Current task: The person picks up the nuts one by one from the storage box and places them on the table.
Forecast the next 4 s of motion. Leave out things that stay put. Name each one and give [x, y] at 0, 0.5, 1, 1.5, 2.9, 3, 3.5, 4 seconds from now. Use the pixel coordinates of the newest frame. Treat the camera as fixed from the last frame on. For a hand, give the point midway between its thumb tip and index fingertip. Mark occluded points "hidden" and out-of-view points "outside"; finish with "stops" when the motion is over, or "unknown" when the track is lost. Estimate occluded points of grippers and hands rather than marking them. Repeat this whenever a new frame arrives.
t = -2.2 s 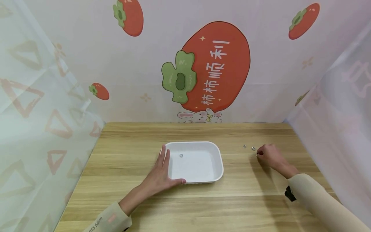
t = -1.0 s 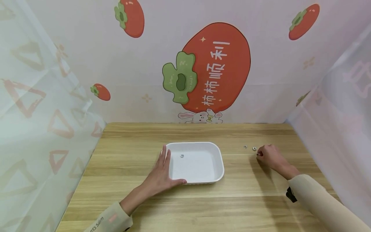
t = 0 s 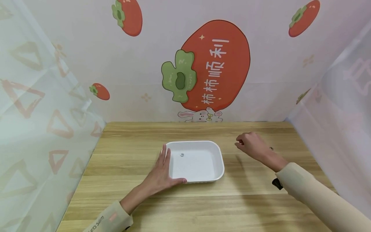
right hand: [236, 145] [223, 144] [203, 146] [190, 149] [179, 156] stops

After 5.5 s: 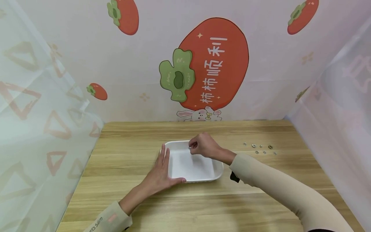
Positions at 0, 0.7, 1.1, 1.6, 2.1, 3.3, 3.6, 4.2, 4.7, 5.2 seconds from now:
small silver hex nut: [190, 148] [199, 145] [205, 143] [215, 144] [224, 144] [246, 143] [251, 144] [254, 146] [253, 146] [251, 148]
right hand: [187, 151] [196, 147] [201, 146] [212, 147] [222, 147] [243, 145] [249, 146] [252, 148] stops

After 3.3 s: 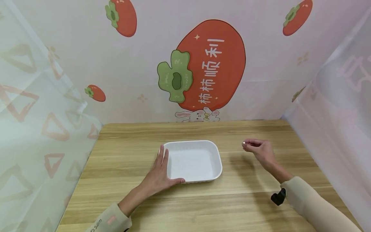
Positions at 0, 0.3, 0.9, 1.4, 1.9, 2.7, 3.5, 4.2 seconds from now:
small silver hex nut: [244, 143] [249, 144] [252, 146] [251, 146] [249, 148] [246, 150] [247, 151] hidden
right hand: [241, 145] [247, 146] [250, 147] [250, 148] [248, 149] [246, 151] stops

